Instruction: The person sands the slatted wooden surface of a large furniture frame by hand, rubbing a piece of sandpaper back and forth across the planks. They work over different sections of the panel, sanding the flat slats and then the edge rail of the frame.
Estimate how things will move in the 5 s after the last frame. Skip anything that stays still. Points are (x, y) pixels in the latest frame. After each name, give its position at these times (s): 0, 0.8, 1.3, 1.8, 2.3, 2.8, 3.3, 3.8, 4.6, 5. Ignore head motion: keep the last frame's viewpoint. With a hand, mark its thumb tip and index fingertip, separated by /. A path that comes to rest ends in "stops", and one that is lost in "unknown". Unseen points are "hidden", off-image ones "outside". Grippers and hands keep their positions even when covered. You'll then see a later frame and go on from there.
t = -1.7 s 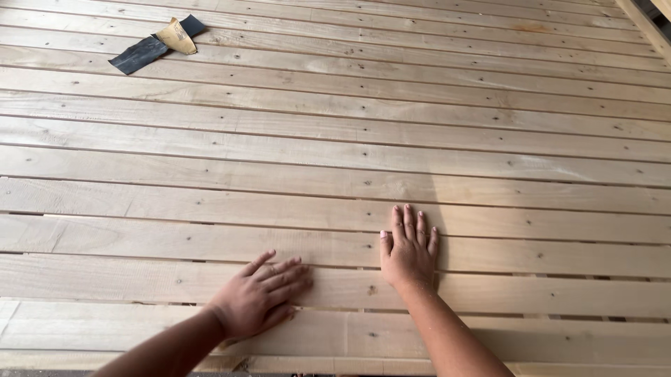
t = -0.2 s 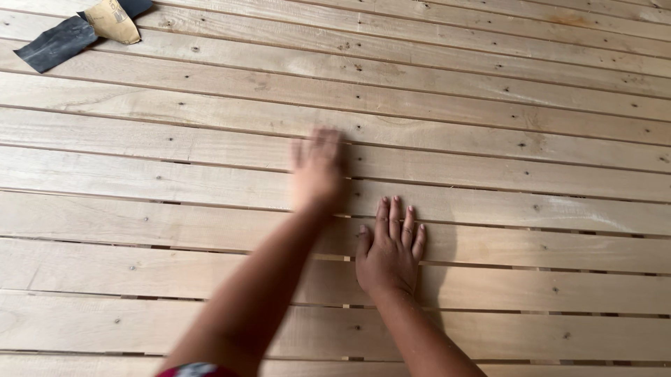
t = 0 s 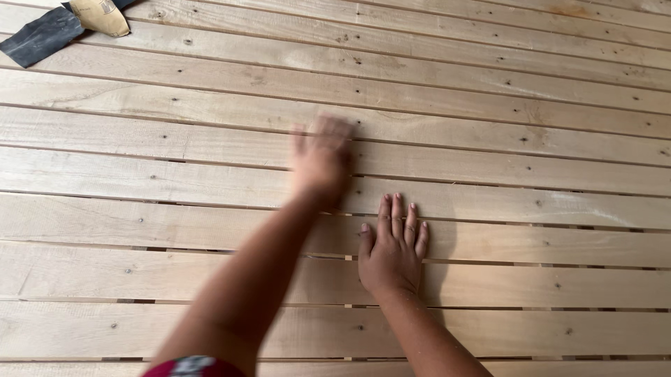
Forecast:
left hand: (335, 151)/(336, 119) (337, 170)/(343, 143) (271, 189)/(261, 161) (38, 247)/(17, 218) (378, 297)/(381, 256) (141, 292)/(120, 255) (300, 359)/(311, 313) outside/(417, 343) (244, 292)/(223, 249) (289, 273)/(285, 233)
right hand: (367, 228)/(390, 196) (369, 227)/(391, 194) (371, 222)/(390, 191) (373, 234)/(389, 202) (402, 290)/(403, 255) (415, 335)/(411, 295) (438, 362)/(436, 320) outside/(464, 347) (394, 310)/(424, 276) (394, 254)/(419, 221)

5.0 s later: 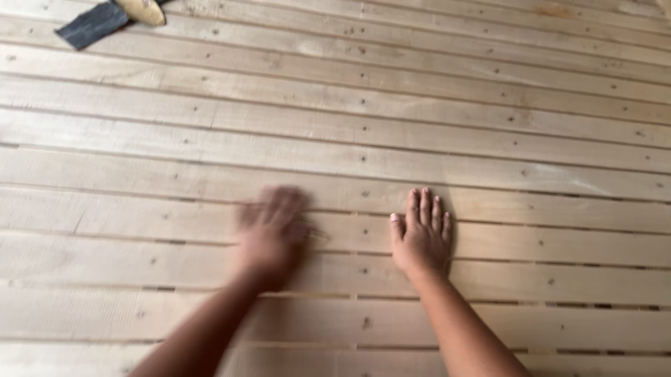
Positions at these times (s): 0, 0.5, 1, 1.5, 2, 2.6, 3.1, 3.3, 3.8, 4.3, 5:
folded tan 3M sandpaper piece: hidden hidden (202, 147) (260, 233) (360, 231) (270, 185) (205, 152) hidden hidden hidden hidden
left hand: (303, 228)/(300, 194) (312, 180)/(311, 144) (185, 119)/(153, 108) (243, 216)/(244, 185) (355, 218)/(360, 179) (307, 172)/(297, 142) (214, 140)/(199, 117) (324, 187)/(321, 162) (234, 143)/(211, 120) (339, 157)/(333, 126) (327, 187)/(330, 181)
right hand: (396, 217)/(418, 189) (386, 202)/(411, 175) stops

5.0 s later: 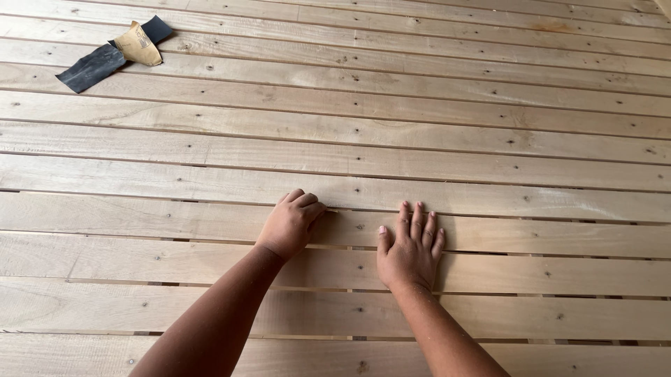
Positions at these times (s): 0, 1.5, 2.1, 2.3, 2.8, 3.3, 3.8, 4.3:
folded tan 3M sandpaper piece: hidden (223, 154) (272, 256) (63, 283) (336, 327) (129, 376) outside outside
left hand: (322, 219)/(325, 212) (243, 183)/(248, 153) (266, 293)/(287, 258) (106, 301)/(108, 263) (330, 371)/(345, 338) outside/(161, 372) outside outside
right hand: (385, 229)/(407, 202) (384, 230)/(407, 202) (382, 232)/(403, 204) (366, 260)/(388, 229) (366, 337)/(381, 294) (425, 372)/(431, 334) outside/(446, 352) outside/(445, 352)

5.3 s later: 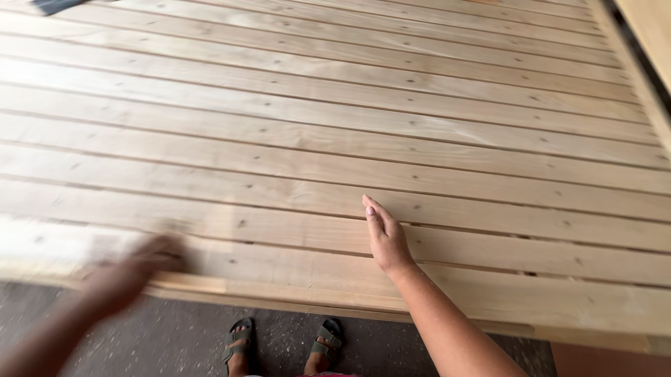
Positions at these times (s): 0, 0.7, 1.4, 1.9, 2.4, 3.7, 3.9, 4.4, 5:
folded tan 3M sandpaper piece: (171, 239) (314, 264) outside outside (78, 155) outside outside outside outside
left hand: (167, 258)/(182, 263) (316, 303)/(328, 273) (29, 221)/(24, 213) outside (83, 182)/(95, 165) outside outside outside/(6, 87) outside
right hand: (371, 210)/(366, 198) (339, 230)/(339, 211) (195, 196)/(212, 162) (83, 173)/(93, 138) (92, 158)/(111, 131) (66, 142)/(93, 117) (59, 141)/(87, 115) (55, 140)/(84, 115) (53, 141)/(83, 116)

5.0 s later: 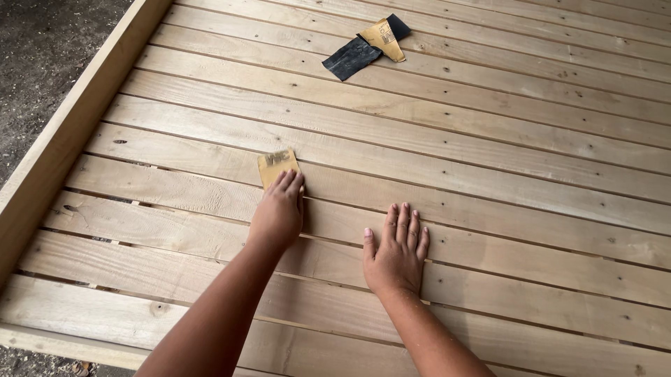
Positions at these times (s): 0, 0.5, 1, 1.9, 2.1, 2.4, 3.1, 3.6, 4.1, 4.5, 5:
folded tan 3M sandpaper piece: (278, 169) (271, 161) (258, 156) (282, 238) (283, 175) (309, 220) (317, 236) (326, 232) (343, 242) (346, 187) (356, 185)
left hand: (294, 204)/(298, 181) (291, 190)/(290, 172) (279, 184)/(279, 167) (296, 271)/(301, 243) (304, 202)/(304, 183) (322, 259)/(325, 230) (327, 274)/(334, 244) (333, 269)/(341, 241) (347, 284)/(357, 254) (359, 226)/(362, 203) (366, 228)/(370, 202)

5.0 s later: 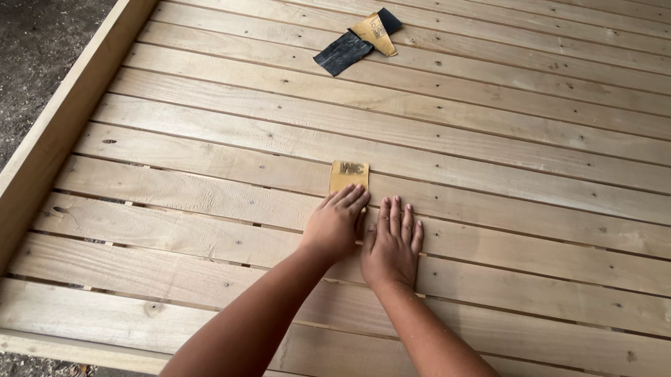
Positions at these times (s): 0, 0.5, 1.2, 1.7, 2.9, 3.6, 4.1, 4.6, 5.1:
folded tan 3M sandpaper piece: (349, 179) (340, 199) (338, 209) (97, 152) (136, 206) (306, 232) (200, 237) (25, 277) (296, 288)
left hand: (360, 222)/(364, 196) (338, 237)/(346, 212) (349, 246)/(353, 222) (139, 163)/(137, 147) (149, 244)/(156, 212) (300, 272)/(314, 243) (228, 262)/(234, 244) (108, 277)/(104, 258) (300, 323)/(306, 298)
right hand: (373, 228)/(389, 199) (375, 226)/(390, 197) (377, 226)/(393, 196) (348, 210)/(378, 186) (293, 233)/(302, 200) (335, 283)/(354, 248) (331, 317)/(362, 276) (341, 311)/(362, 273) (357, 305)/(365, 273)

